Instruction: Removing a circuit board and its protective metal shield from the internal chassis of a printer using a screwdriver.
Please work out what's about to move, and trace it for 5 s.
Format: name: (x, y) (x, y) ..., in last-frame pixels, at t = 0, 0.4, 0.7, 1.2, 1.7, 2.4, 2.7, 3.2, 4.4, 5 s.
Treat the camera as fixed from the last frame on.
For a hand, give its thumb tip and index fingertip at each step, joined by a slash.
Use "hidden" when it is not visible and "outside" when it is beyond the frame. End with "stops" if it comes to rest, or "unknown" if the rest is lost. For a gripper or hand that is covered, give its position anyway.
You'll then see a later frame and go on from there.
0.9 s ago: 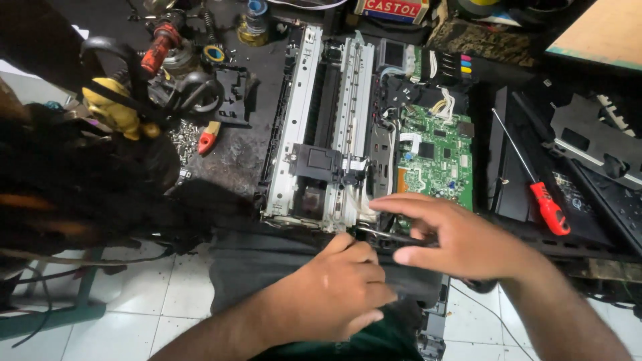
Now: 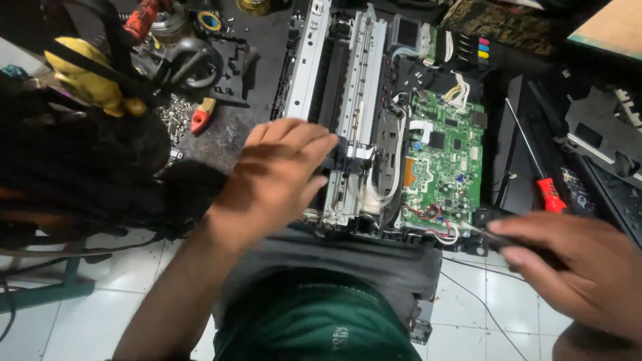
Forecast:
black and red multi-bit screwdriver: (527, 249) (401, 190) (360, 173) (356, 169) (444, 135) (458, 135) (438, 151) (418, 139) (431, 136) (355, 171)
left hand: (328, 182)/(332, 138) (320, 175)/(326, 132) (311, 171)/(322, 141) (291, 158)/(325, 141) (315, 178)/(330, 132) (425, 207)/(427, 148) (405, 199)/(410, 139) (371, 170)/(383, 132) (327, 173)/(334, 116) (310, 167)/(318, 134)
right hand: (509, 253)/(491, 224) (424, 204)/(429, 202) (387, 184)/(403, 190) (383, 174)/(394, 181) (423, 89)/(419, 91) (518, 56)/(512, 50) (460, 119)/(441, 107) (445, 152)/(425, 102) (425, 147)/(420, 139) (408, 178)/(383, 170)

